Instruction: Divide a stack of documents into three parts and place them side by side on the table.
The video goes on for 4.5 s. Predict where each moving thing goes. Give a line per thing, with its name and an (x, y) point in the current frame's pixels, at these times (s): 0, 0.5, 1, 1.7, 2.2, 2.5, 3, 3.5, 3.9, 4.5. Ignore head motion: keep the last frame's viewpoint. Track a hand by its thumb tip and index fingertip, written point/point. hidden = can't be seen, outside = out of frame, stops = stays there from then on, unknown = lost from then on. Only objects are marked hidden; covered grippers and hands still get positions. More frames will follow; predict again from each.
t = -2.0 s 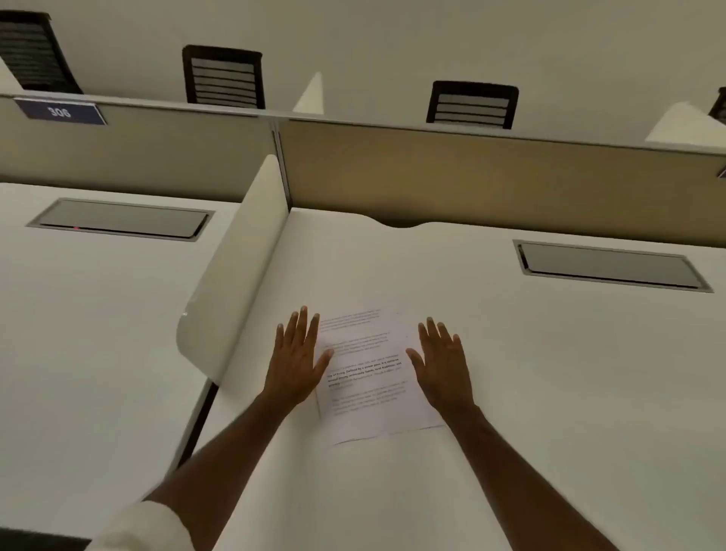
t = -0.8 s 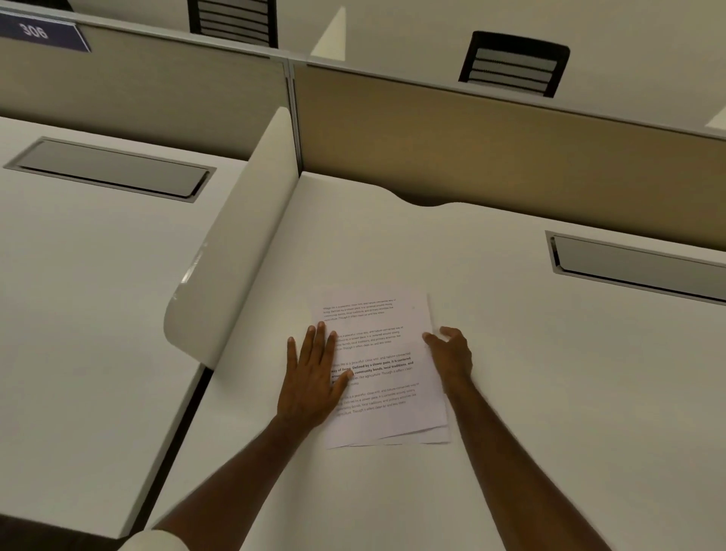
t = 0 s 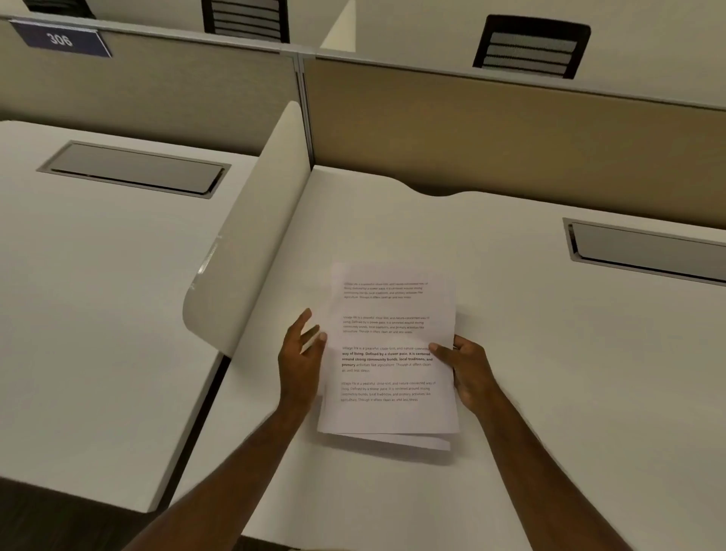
printed paper sheet: (389, 347) (390, 349) (393, 366) (388, 362) (388, 355) (395, 352) (407, 372) (484, 379) (491, 393) hidden
printed paper sheet: hidden hidden hidden hidden hidden hidden hidden (373, 393) (328, 393) (490, 409)
left hand: (323, 334)/(309, 312) (351, 350)/(355, 347) (357, 363)/(359, 355) (344, 357)/(332, 344) (338, 358)/(332, 344) (336, 341)/(324, 324) (349, 351)/(363, 348) (334, 381)/(342, 374) (288, 406)/(290, 387) (433, 382)/(438, 371)
right hand: (429, 349)/(429, 338) (433, 348)/(431, 340) (443, 357)/(444, 363) (426, 353)/(439, 346) (424, 353)/(428, 350) (439, 356)/(443, 349) (467, 379)/(471, 385) (544, 398)/(546, 399) (541, 406)/(546, 410) (560, 390)/(572, 429)

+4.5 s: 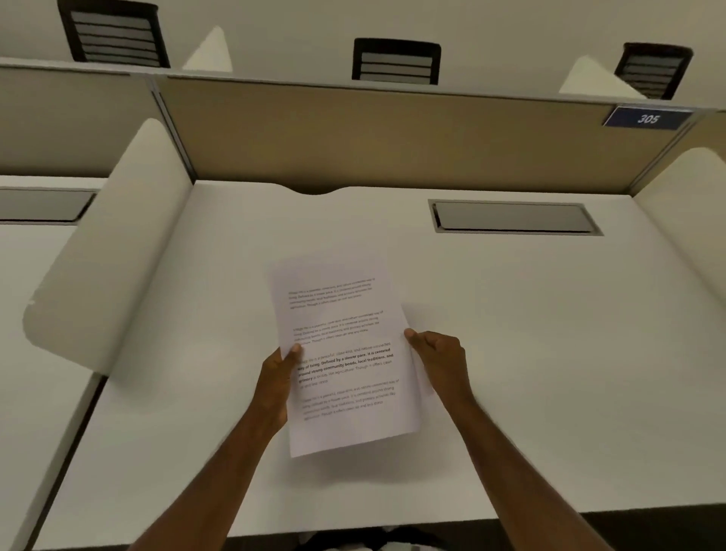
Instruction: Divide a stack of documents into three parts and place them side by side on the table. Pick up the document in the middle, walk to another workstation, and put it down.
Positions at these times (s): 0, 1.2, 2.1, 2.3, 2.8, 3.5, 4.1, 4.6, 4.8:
printed paper sheet: (343, 354) (601, 305) (585, 329) (586, 331) (593, 330) stops
left hand: (301, 347)/(308, 338) (458, 327)/(465, 340) (459, 326)/(455, 352) (453, 327)/(441, 343) (447, 328)/(442, 337) (455, 359)/(463, 361) (415, 374)/(424, 375) (414, 353)/(421, 352) (458, 350)/(453, 327)
right hand: (408, 330)/(423, 361) (656, 316)/(659, 320) (639, 333)/(640, 337) (640, 334)/(645, 336) (654, 323)/(650, 322) (527, 359)/(525, 361) (487, 364)/(484, 365) (467, 365)/(471, 342) (499, 362)/(515, 337)

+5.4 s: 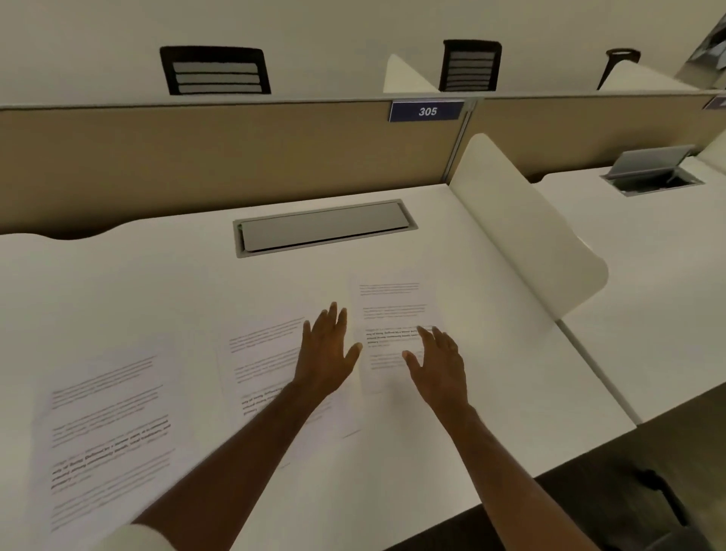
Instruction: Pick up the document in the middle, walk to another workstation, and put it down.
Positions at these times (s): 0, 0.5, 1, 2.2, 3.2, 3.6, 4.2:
printed paper sheet: (395, 329) (395, 329) (403, 327) (406, 303) (319, 339) (238, 405) outside
left hand: (358, 339)/(339, 306) (376, 327)/(351, 302) (377, 338)/(350, 311) (355, 288)/(354, 291) (243, 339)/(245, 344) (136, 435)/(142, 441) outside
right hand: (407, 351)/(424, 328) (425, 326)/(450, 313) (428, 336)/(447, 318) (445, 307)/(447, 306) (366, 320)/(368, 321) (297, 364)/(299, 366) outside

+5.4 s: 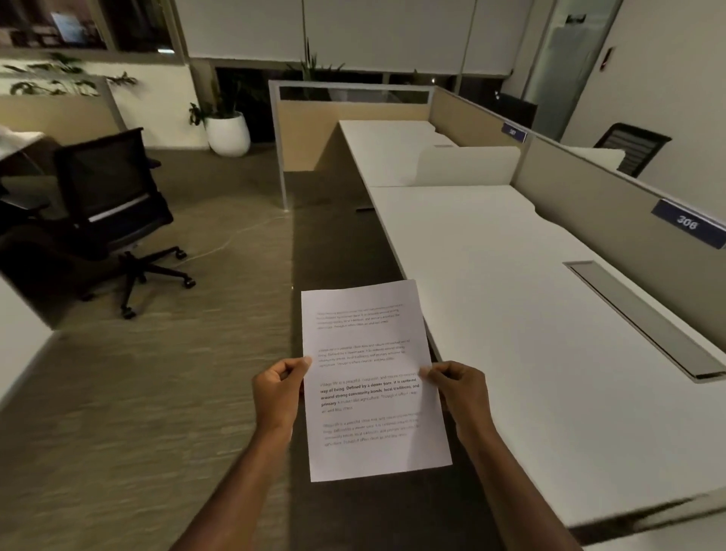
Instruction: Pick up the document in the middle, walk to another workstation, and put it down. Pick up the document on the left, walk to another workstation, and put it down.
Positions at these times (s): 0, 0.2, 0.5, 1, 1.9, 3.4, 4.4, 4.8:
printed paper sheet: (369, 379) (358, 327) (350, 273) (388, 231) (484, 235) (496, 254) stops
left hand: (309, 362)/(312, 369) (309, 313)/(311, 320) (316, 259)/(317, 262) (367, 219)/(368, 222) (480, 227)/(478, 226) (484, 249)/(500, 243) (502, 234)/(518, 228) (513, 253)/(536, 247)
right hand: (423, 369)/(423, 377) (405, 322)/(404, 330) (392, 276)/(389, 282) (421, 246)/(419, 249) (501, 258)/(499, 257) (499, 271)/(521, 275) (512, 251)/(545, 260) (514, 265)/(546, 279)

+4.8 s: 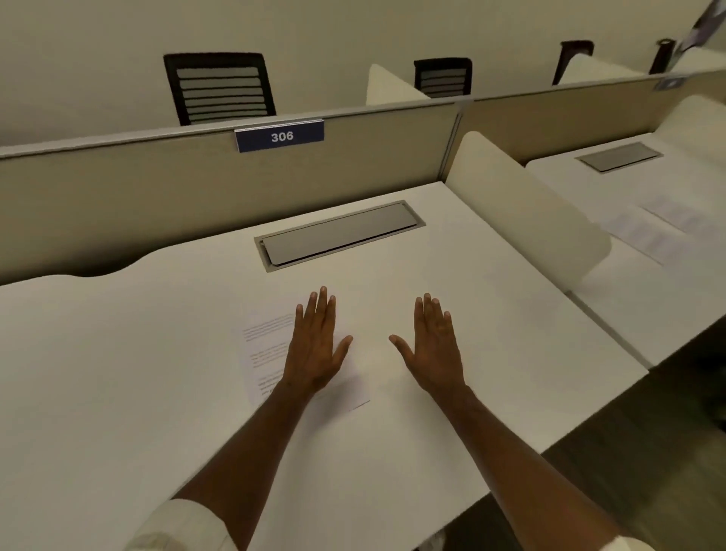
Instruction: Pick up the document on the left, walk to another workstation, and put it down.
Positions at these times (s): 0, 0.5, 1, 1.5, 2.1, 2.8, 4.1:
left hand: (348, 334)/(330, 297) (538, 331)/(525, 290) outside outside outside outside (658, 242)/(629, 237)
right hand: (393, 336)/(422, 300) (571, 350)/(616, 324) outside outside outside outside (676, 218)/(666, 214)

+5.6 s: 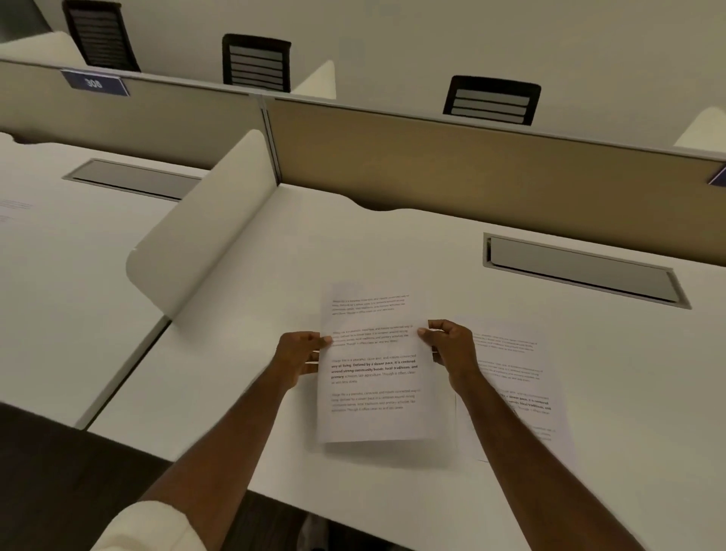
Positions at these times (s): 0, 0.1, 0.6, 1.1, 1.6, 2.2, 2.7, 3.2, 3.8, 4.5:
printed paper sheet: (374, 359) (366, 353) (279, 345) (75, 383) outside outside outside outside outside outside
left hand: (332, 341)/(330, 343) (323, 339)/(320, 341) (220, 350)/(215, 356) outside outside outside outside outside outside outside
right hand: (418, 332)/(419, 328) (412, 333)/(411, 331) (321, 320)/(321, 322) (105, 344)/(107, 342) outside outside outside outside outside outside

